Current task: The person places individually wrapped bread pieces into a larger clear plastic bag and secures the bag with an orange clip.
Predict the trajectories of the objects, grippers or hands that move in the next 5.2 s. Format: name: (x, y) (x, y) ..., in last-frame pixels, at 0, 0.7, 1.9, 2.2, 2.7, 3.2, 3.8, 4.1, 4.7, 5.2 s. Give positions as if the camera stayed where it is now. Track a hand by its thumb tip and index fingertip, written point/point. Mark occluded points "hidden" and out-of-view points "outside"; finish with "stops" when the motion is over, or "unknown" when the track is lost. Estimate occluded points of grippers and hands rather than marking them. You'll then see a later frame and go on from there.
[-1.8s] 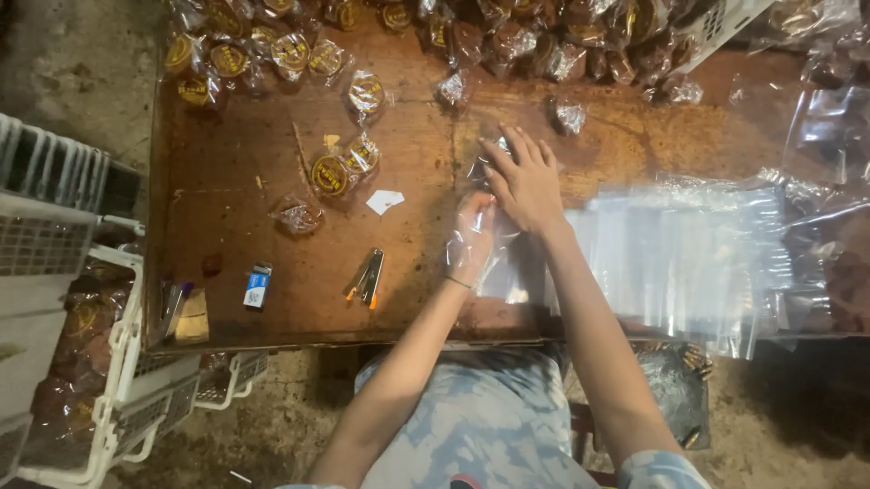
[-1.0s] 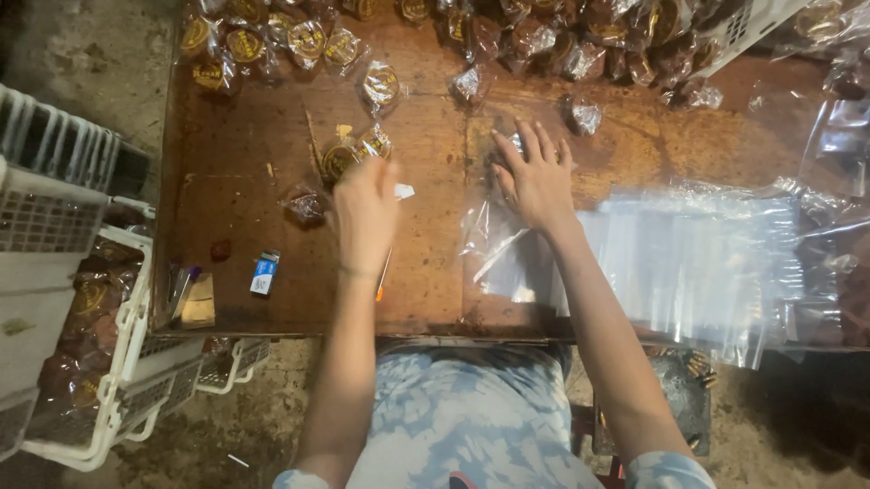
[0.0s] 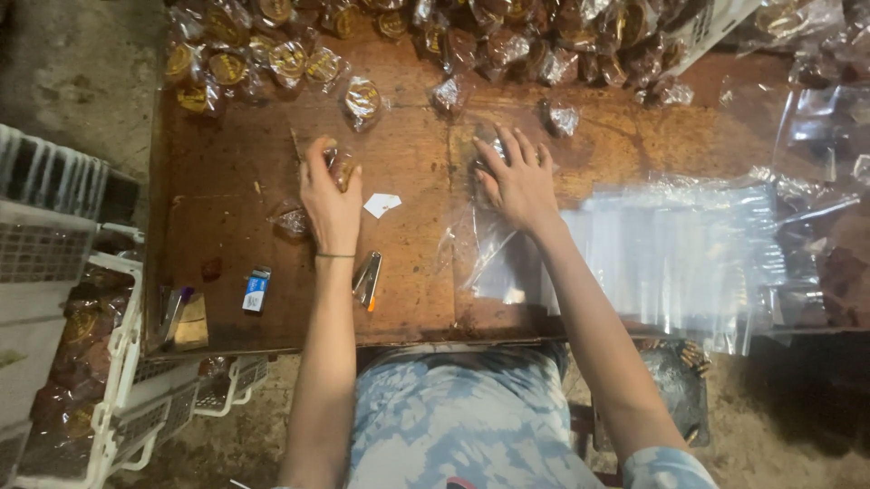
clear plastic bag: (489, 215) (488, 215) (512, 208) (511, 207) (517, 209) (505, 206) (510, 199) (514, 196) (507, 207) (516, 203)
wrapped bread piece: (330, 168) (359, 202) (509, 249) (508, 227) (521, 219) hidden hidden hidden hidden (521, 220)
wrapped bread piece: (345, 171) (374, 200) hidden hidden hidden hidden hidden hidden hidden hidden
wrapped bread piece: (362, 99) (362, 99) (362, 99) (362, 99) (362, 99) (362, 99) (362, 90) (462, 68) (412, 158) (456, 267)
wrapped bread piece: (449, 94) (449, 94) (449, 94) (449, 94) (449, 94) (449, 94) (449, 94) (451, 83) (422, 150) (469, 262)
left hand: (360, 168)/(328, 138) (374, 222)/(370, 184) (515, 258)/(496, 243) (508, 218)/(484, 213) (513, 226)/(498, 215) (503, 226)/(500, 215) (388, 112)/(378, 100) (450, 102)/(469, 105) (436, 187)/(399, 144) (454, 289)/(449, 243)
right hand: (478, 172)/(476, 141) (471, 225)/(489, 165) (501, 278)/(494, 273) (501, 288)/(491, 288) (517, 256)/(511, 261) (486, 192)/(509, 145) (480, 200)/(510, 140) (482, 196)/(511, 139) (484, 191)/(509, 144) (488, 267)/(484, 256)

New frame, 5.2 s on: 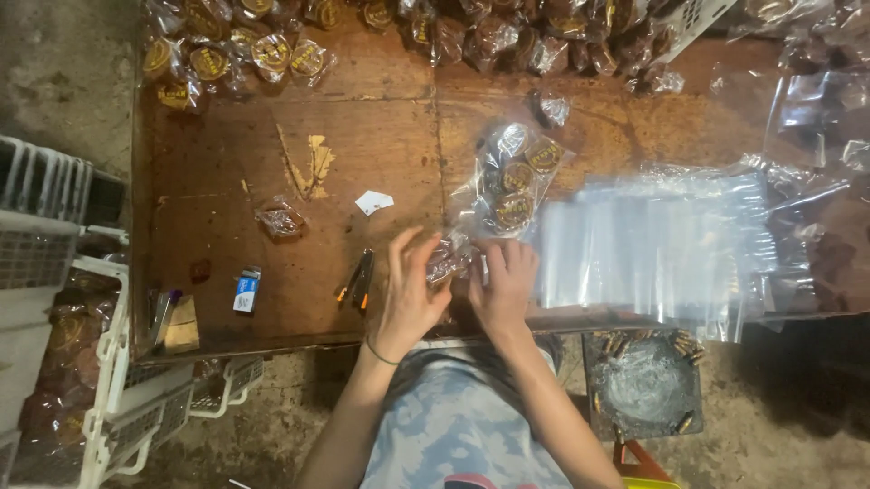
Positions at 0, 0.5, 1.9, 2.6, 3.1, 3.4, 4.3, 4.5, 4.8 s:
clear plastic bag: (506, 193) (504, 192) (494, 188) (499, 186) (509, 187) (506, 191) (492, 234) (484, 237) (491, 240)
wrapped bread piece: (446, 259) (474, 229) hidden (475, 187) (480, 190) (483, 192) hidden hidden hidden
left hand: (445, 282)/(439, 236) (458, 235)/(459, 203) (443, 252)/(433, 267) (504, 227)/(511, 222) (522, 218)/(527, 210) (471, 222)/(461, 195) (475, 204)/(477, 199) (465, 198)/(469, 197) (435, 205)/(459, 202)
right hand: (479, 259)/(474, 247) (467, 265)/(464, 261) (486, 220)/(461, 170) (497, 282)/(505, 289) (485, 280)/(497, 293) (527, 246)/(523, 207) (534, 195)/(519, 229) (481, 223)/(496, 204) (534, 185)/(525, 196)

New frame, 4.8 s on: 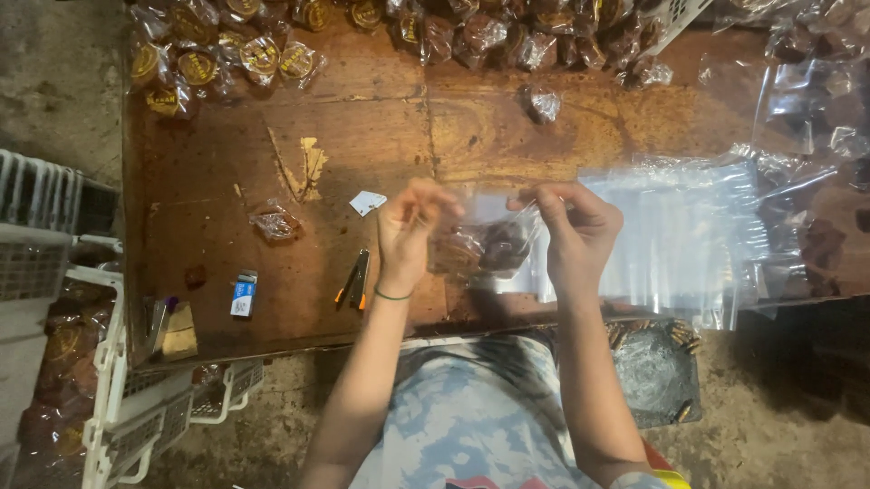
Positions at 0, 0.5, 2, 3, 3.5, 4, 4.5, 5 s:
clear plastic bag: (487, 238) (483, 250) (495, 249) (491, 242) (496, 253) (497, 256) (494, 267) (475, 243)
left hand: (430, 205)/(454, 201) (483, 220)/(483, 222) (487, 234)/(485, 244) (478, 223)/(497, 219) (490, 231)/(486, 238) (495, 248)/(501, 230) (494, 248)/(483, 252) (390, 288)/(351, 271)
right hand: (527, 182)/(519, 193) (497, 261)/(497, 188) (489, 256)/(516, 228) (503, 210)/(500, 225) (481, 244)/(512, 220) (509, 222)/(513, 254) (486, 266)/(495, 255) (494, 232)/(498, 232)

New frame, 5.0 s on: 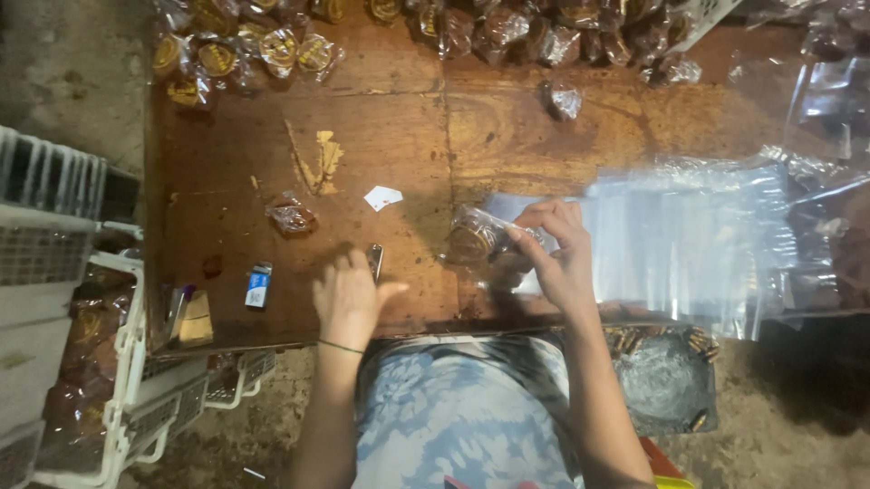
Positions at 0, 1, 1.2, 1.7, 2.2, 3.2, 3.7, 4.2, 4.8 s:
clear plastic bag: (487, 240) (466, 255) (468, 258) (466, 258) (466, 265) hidden hidden hidden hidden
orange and metal stapler: (372, 266) (424, 220) (432, 226) (423, 219) (434, 228) (378, 256) (363, 249) (358, 257) (343, 265)
left hand: (400, 283)/(361, 264) (433, 200)/(443, 218) (438, 205)/(444, 227) (429, 187)/(437, 217) (432, 205)/(445, 224) (351, 221)/(374, 246) (385, 238)/(364, 257) (379, 251)/(347, 262) (400, 233)/(398, 249)
right hand: (507, 230)/(511, 230) (473, 241)/(478, 246) (469, 244)/(474, 248) (470, 253)/(475, 252) (488, 277)/(470, 247) outside (496, 276)/(523, 250) (480, 253)/(507, 246) (537, 242)/(529, 237)

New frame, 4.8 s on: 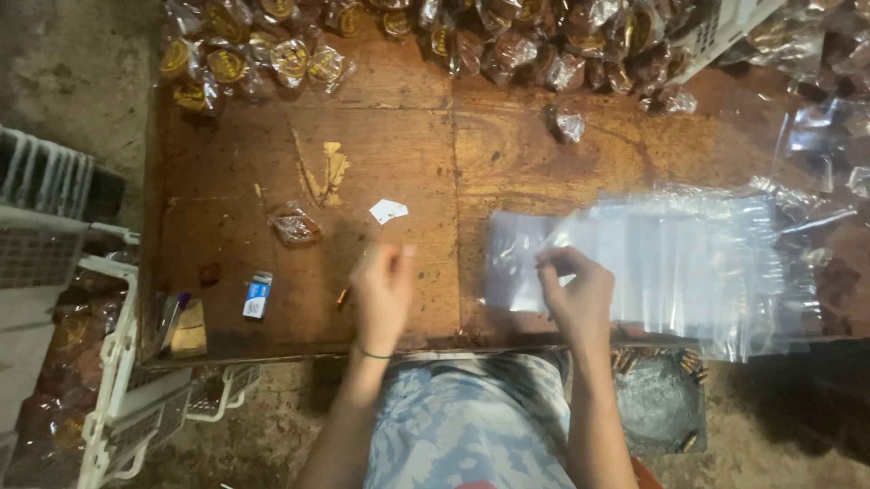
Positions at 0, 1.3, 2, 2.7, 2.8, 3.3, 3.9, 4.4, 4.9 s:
wrapped bread piece: (294, 225) (294, 225) (294, 225) (294, 225) (294, 225) (294, 225) (294, 225) (464, 223) (500, 281)
clear plastic bag: (544, 255) (517, 259) (531, 254) (518, 247) (515, 250) (577, 218) (563, 226) (560, 232) (553, 234)
cluster of wrapped bread pieces: (258, 62) (258, 62) (330, 81) (383, 100) (381, 112) stops
left hand: (408, 250)/(406, 265) (193, 2)/outside outside (359, 108)/(359, 74) (373, 131)/(361, 84) (358, 226)/(357, 200) (419, 187)/(403, 168) (470, 240)/(460, 217) (503, 287)/(472, 213)
right hand: (543, 263)/(536, 258) (512, 308)/(509, 306) (514, 303)/(513, 304) (506, 293)/(504, 292) (498, 283)/(505, 295) (530, 258)/(520, 248) (508, 268)/(506, 260) (507, 264)/(507, 262) (518, 254)/(520, 245)

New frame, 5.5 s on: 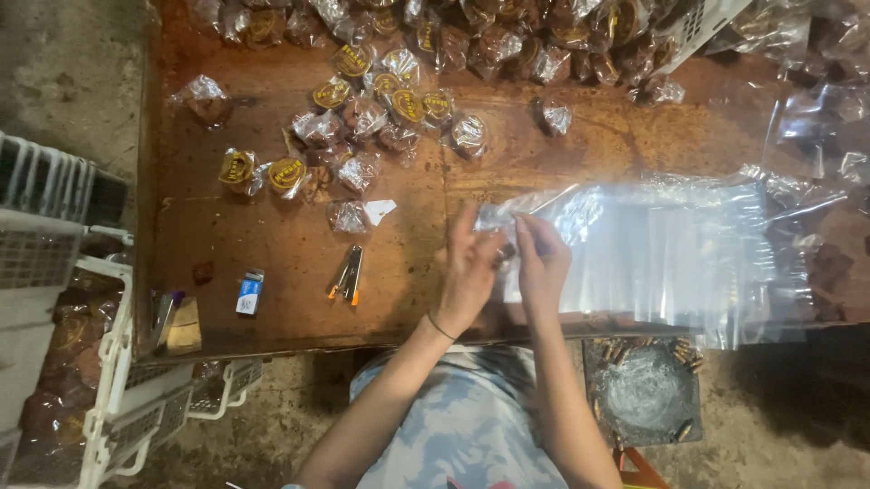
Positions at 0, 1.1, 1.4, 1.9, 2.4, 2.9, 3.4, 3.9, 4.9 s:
wrapped bread piece: (496, 249) (489, 210) (487, 195) (485, 197) (485, 197) (485, 197) (485, 197) (485, 197) (493, 209)
clear plastic bag: (541, 224) (506, 215) (501, 214) (494, 210) (495, 210) (491, 210) (497, 203) (499, 202) (501, 210)
wrapped bread piece: (398, 139) (398, 139) (398, 139) (398, 139) (397, 134) (439, 160) (425, 212) (472, 260) (492, 230)
left hand: (500, 250)/(469, 205) (494, 230)/(497, 200) (495, 218)/(488, 190) (371, 187)/(360, 165) (411, 140)/(393, 132) (449, 174)/(440, 147) (431, 232)/(418, 192) (470, 265)/(454, 250) (503, 243)/(455, 192)
right hand: (520, 221)/(513, 218) (506, 284)/(513, 278) (497, 288)/(501, 294) (499, 282)/(507, 277) (500, 284)/(505, 279) (493, 273)/(505, 232) (485, 235)/(489, 231) (498, 228)/(504, 230) (524, 210)/(507, 201)

